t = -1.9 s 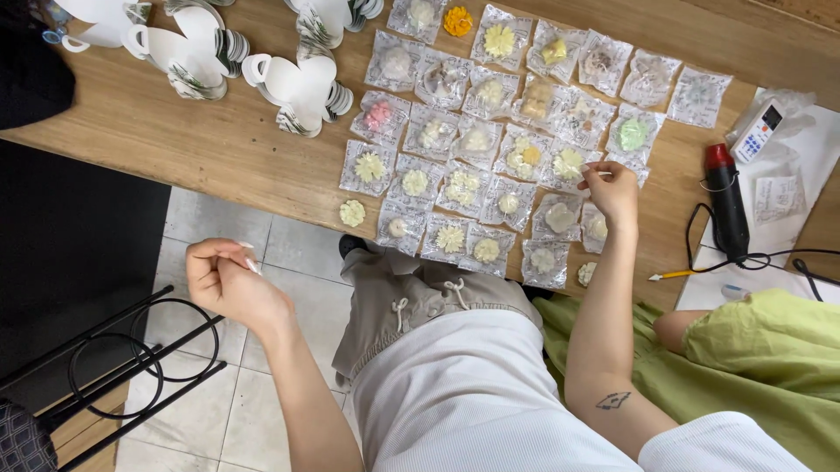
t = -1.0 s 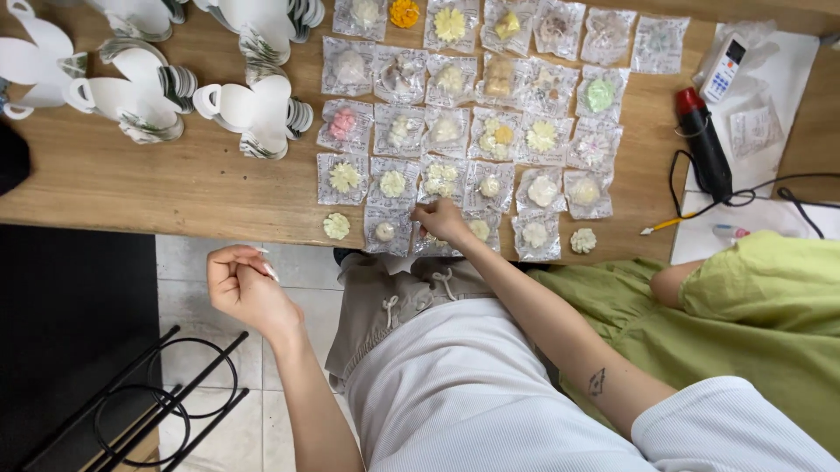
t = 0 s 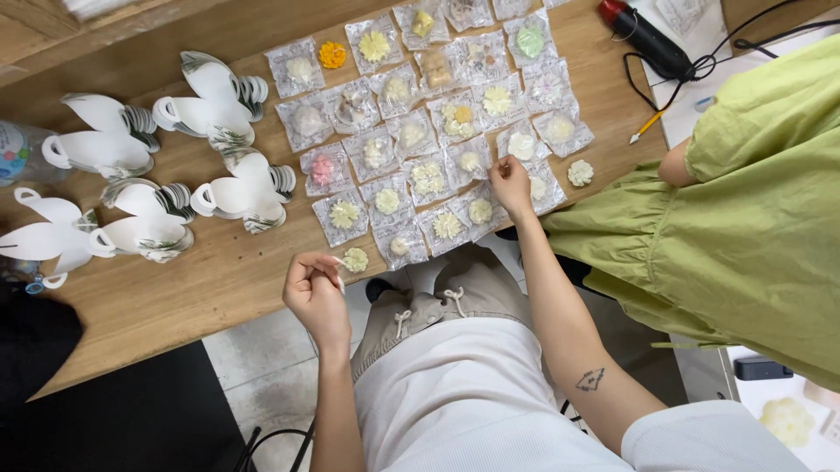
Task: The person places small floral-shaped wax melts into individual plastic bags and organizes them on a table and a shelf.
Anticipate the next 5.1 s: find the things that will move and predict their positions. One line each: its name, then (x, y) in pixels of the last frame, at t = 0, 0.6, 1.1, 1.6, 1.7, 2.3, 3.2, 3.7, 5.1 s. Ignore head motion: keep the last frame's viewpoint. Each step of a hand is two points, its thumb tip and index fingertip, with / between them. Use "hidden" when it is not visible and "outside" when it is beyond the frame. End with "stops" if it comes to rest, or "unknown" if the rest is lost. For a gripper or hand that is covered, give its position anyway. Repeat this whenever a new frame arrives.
round cream wax melt: (469, 161) (334, 233) hidden hidden hidden hidden hidden hidden (234, 346)
printed plastic bag: (469, 161) (342, 231) (181, 437) (203, 441) (187, 410) outside outside outside (267, 345)
left hand: (321, 267)/(332, 265) (416, 215)/(415, 194) (337, 265)/(297, 230) (322, 368)/(213, 250) (315, 309)/(309, 233) (300, 289)/(254, 237) (350, 290)/(343, 260) (347, 280)/(336, 254) (270, 252)/(276, 183)
right hand: (492, 166)/(495, 170) (433, 235)/(438, 237) (448, 262)/(440, 216) (380, 235)/(376, 230) (335, 252)/(346, 243) (314, 321)/(289, 288) (360, 312)/(348, 289) (383, 290)/(373, 275) (374, 284)/(373, 268)

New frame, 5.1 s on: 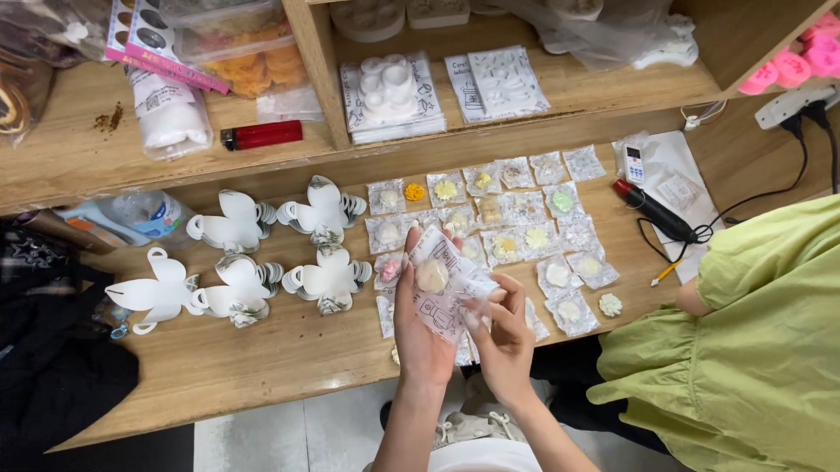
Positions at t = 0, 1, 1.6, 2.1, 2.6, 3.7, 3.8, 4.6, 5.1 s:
round cream wax melt: (432, 274) (409, 299) (424, 298) (426, 297) (432, 294) (454, 280) (447, 277) (470, 270) (490, 281)
printed plastic bag: (446, 282) (412, 305) (426, 306) (427, 306) (434, 304) (463, 292) (458, 291) (472, 280) (445, 276)
left hand: (407, 269)/(414, 230) (384, 301)/(398, 283) (397, 298)/(410, 284) (400, 297)/(412, 283) (404, 296)/(419, 281) (423, 282)/(439, 270) (418, 280)/(435, 268) (436, 271)/(452, 258) (412, 268)/(429, 255)
right hand: (464, 320)/(467, 303) (512, 319)/(509, 299) (521, 314)/(524, 288) (552, 302)/(569, 281) (546, 266)/(549, 242) (492, 308)/(480, 301) (496, 308)/(480, 306) (472, 302)/(482, 262) (486, 304)/(499, 275)

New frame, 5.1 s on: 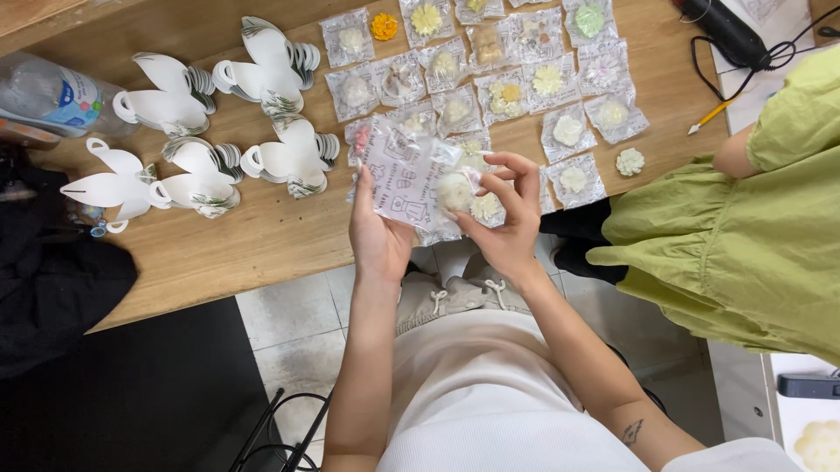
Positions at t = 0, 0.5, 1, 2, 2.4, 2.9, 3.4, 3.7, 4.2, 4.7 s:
round cream wax melt: (454, 191) (522, 155) (507, 146) (515, 160) stops
printed plastic bag: (407, 177) (334, 201) (341, 206) (424, 249) (398, 257) (398, 267) (398, 278) (382, 260) (357, 240) (342, 199)
left hand: (362, 170)/(386, 148) (294, 203)/(312, 176) (299, 210)/(316, 186) (397, 223)/(427, 216) (324, 254)/(334, 200) (354, 241)/(365, 224) (375, 263)/(374, 241) (370, 249)/(344, 204) (338, 219)/(337, 203) (309, 193)/(308, 182)
right hand: (454, 212)/(469, 179) (519, 166)/(533, 148) (504, 155)/(516, 141) (458, 240)/(417, 207) (412, 221)/(402, 209) (420, 219)/(407, 211) (436, 227)/(422, 232) (428, 236)/(406, 202) (369, 227)/(386, 216) (369, 197)/(371, 204)

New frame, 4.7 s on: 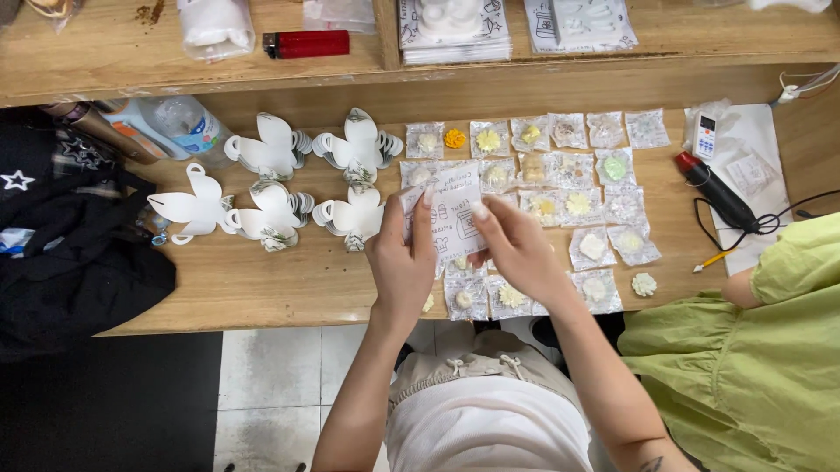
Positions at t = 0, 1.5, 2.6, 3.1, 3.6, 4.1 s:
printed plastic bag: (446, 212) (337, 281) (723, 158) outside outside outside
white square silicone mold: (584, 18) (584, 18) (584, 18) (578, 28) (553, 20) hidden
left hand: (425, 202)/(423, 196) (427, 253)/(417, 274) (593, 180)/(581, 199) (577, 48)/outside (564, 73)/outside (561, 62)/(571, 19)
right hand: (471, 212)/(464, 224) (467, 226)/(448, 212) (674, 141)/(664, 171) outside/(749, 38) outside outside

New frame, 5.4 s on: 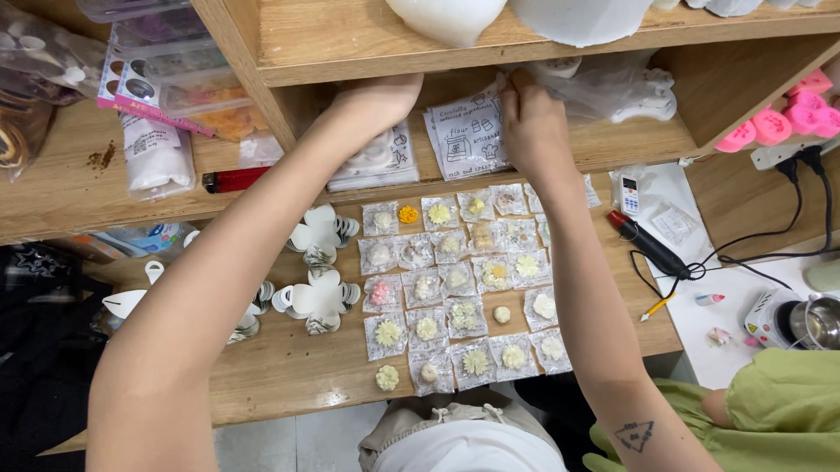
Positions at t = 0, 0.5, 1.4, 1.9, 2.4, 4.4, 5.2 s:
printed plastic bag: (469, 135) (469, 141) (493, 137) (493, 137) (493, 137) hidden hidden
left hand: (424, 71)/(411, 57) (446, 77)/(439, 88) (465, 187)/(465, 115) (454, 196)/(449, 124) (456, 185)/(445, 140) unknown
right hand: (505, 81)/(509, 89) (489, 98)/(497, 94) (496, 127)/(501, 97) (475, 143)/(472, 121) (554, 148)/(553, 142) (536, 289)/(529, 297) (527, 350)/(526, 356)

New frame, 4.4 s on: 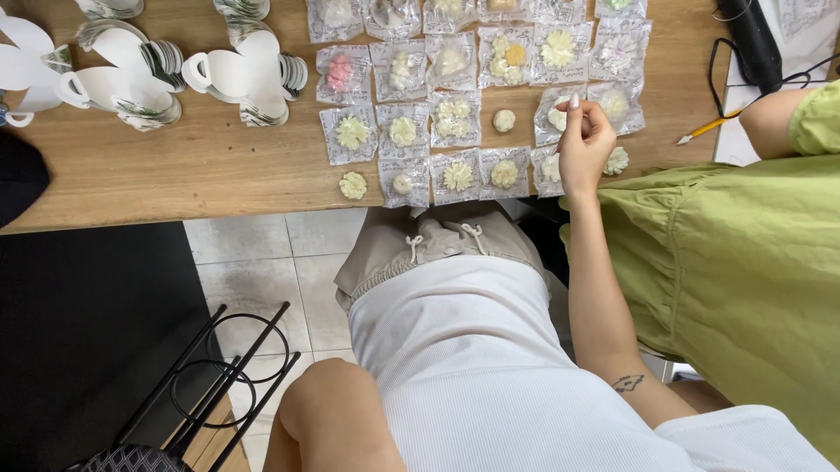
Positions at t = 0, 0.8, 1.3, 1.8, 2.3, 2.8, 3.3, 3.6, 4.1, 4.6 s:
bagged cream daisy wax melt: (457, 176) (457, 176) (457, 176) (469, 175) (473, 219) (425, 299) (170, 234) (104, 204) (64, 157) outside
right hand: (576, 102)/(561, 112) (537, 176)/(533, 181) (479, 189)/(478, 198) (457, 188)/(450, 196) (468, 224)/(464, 235) (463, 279)/(452, 276) (408, 202)/(436, 191) (417, 197)/(442, 189) (441, 201)/(461, 201) (329, 158)/(320, 132)

